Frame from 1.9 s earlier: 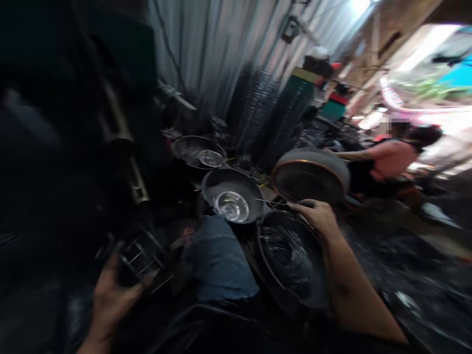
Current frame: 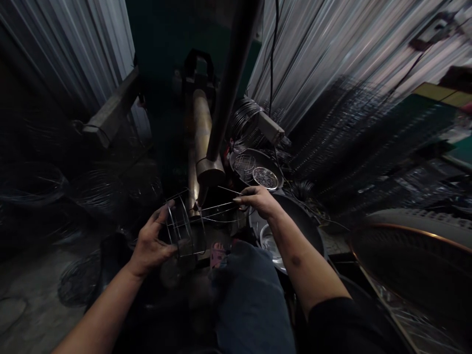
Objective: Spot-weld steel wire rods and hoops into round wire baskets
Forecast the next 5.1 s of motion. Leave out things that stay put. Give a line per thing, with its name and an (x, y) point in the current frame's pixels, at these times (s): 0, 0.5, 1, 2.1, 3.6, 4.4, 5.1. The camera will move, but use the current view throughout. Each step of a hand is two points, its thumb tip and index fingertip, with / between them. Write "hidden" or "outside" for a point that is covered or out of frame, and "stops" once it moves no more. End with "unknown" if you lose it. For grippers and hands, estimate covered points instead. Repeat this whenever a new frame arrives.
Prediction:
round wire basket: (184, 227) (185, 224) (187, 224) (182, 226) (186, 217) stops
U-shaped steel wire rod: (222, 204) (221, 201) (223, 200) (237, 203) (218, 201) (216, 203) (224, 197)
left hand: (185, 238)/(171, 202) (187, 234)/(174, 198) (187, 233)/(175, 198) (184, 236)/(170, 199) (187, 225)/(172, 193) (185, 227)/(171, 194) (186, 223)/(173, 192)
right hand: (233, 200)/(238, 200) (233, 197)/(238, 197) (234, 195)/(239, 195) (256, 199)/(257, 200) (221, 199)/(228, 200) (220, 201)/(226, 201) (230, 193)/(234, 194)

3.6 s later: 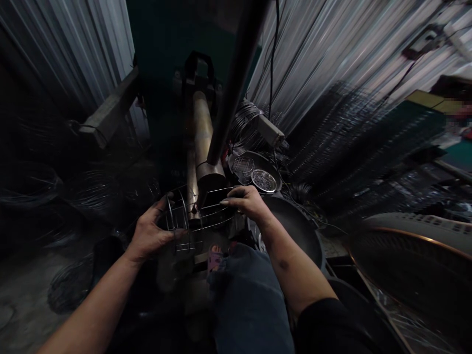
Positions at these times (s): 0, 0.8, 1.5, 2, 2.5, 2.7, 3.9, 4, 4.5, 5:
round wire basket: (184, 220) (182, 220) (183, 219) (187, 220) (172, 287) (174, 300) (181, 255) (181, 251) (181, 249) (183, 237)
U-shaped steel wire rod: (218, 205) (215, 206) (223, 200) (224, 201) (218, 230) (215, 253) (222, 220) (222, 219) (224, 216) (221, 209)
left hand: (185, 229)/(170, 195) (183, 231)/(169, 196) (184, 226)/(171, 195) (186, 225)/(173, 193) (168, 286)/(155, 263) unknown
right hand: (221, 202)/(227, 203) (219, 204)/(225, 204) (230, 197)/(233, 197) (230, 197)/(234, 199) (212, 330)/(210, 300) (192, 310)/(193, 309) (207, 226)/(207, 225) (205, 221)/(207, 222) (211, 214)/(216, 218) (206, 208)/(211, 211)

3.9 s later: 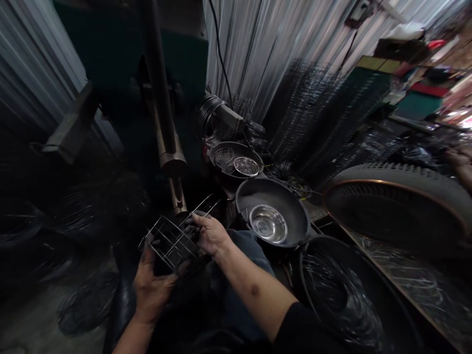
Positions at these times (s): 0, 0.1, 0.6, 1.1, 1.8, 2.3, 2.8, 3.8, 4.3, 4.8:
round wire basket: (173, 244) (172, 241) (171, 239) (172, 229) (170, 217) (172, 217) (171, 224) (167, 215) stops
U-shaped steel wire rod: (205, 206) (205, 206) (205, 202) (201, 196) (201, 186) (203, 188) (199, 193) (195, 188) (195, 180) (193, 181)
right hand: (191, 214)/(193, 214) (189, 210)/(192, 211) (192, 203)/(198, 205) (187, 199)/(192, 200) (186, 188)/(192, 191) (188, 188)/(193, 191) (199, 191)/(203, 196) (188, 182)/(195, 186) stops

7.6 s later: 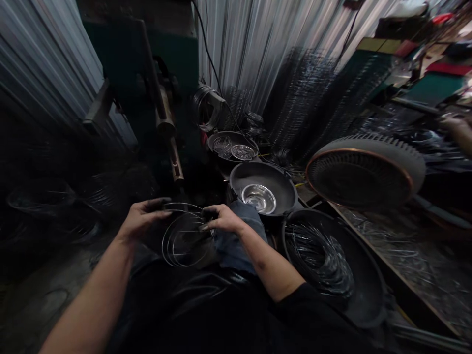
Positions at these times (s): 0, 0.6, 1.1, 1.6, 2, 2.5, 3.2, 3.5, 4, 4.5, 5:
round wire basket: (187, 239) (196, 239) (194, 246) (195, 246) (195, 246) (192, 247) (182, 239) (180, 238) (184, 248) (191, 254) (190, 252)
U-shaped steel wire rod: (186, 206) (208, 203) (199, 206) (199, 210) (199, 208) (200, 209) (187, 205) (181, 193) (179, 182) (180, 185) (177, 179)
left hand: (171, 212)/(166, 200) (181, 228)/(177, 221) (189, 223)/(188, 218) (196, 227)/(195, 224) (196, 227)/(195, 225) (183, 226)/(183, 222) (178, 217)/(180, 209) (169, 204)/(171, 192) (167, 191)/(172, 180) (168, 194)/(174, 188) (165, 187)/(171, 187)
right hand: (202, 228)/(200, 216) (207, 208)/(207, 206) (201, 213)/(201, 212) (193, 215)/(199, 221) (193, 214)/(199, 219) (204, 211)/(203, 214) (200, 205)/(195, 196) (193, 194)/(189, 194) (190, 183)/(185, 185) (187, 184)/(183, 185) (187, 181)/(185, 182)

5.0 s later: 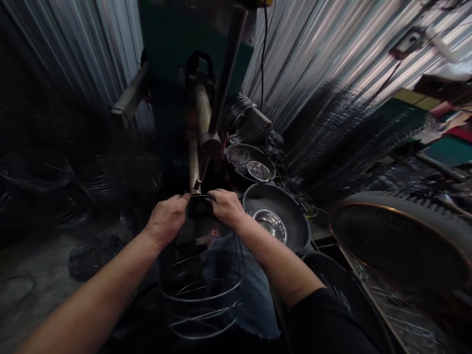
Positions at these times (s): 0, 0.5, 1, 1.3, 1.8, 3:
round wire basket: (201, 297) (205, 279) (206, 275) (205, 274) (205, 274) (196, 294)
U-shaped steel wire rod: (199, 195) (199, 184) (200, 183) (200, 183) (200, 182) (206, 224)
left hand: (185, 203)/(190, 202) (186, 191)/(191, 189) (186, 190)/(191, 188) (186, 189)/(191, 188) (186, 189)/(191, 188) (185, 231)/(195, 216)
right hand: (210, 199)/(206, 199) (211, 185)/(206, 188) (212, 186)/(207, 187) (212, 185)/(207, 187) (213, 186)/(207, 185) (225, 232)/(213, 224)

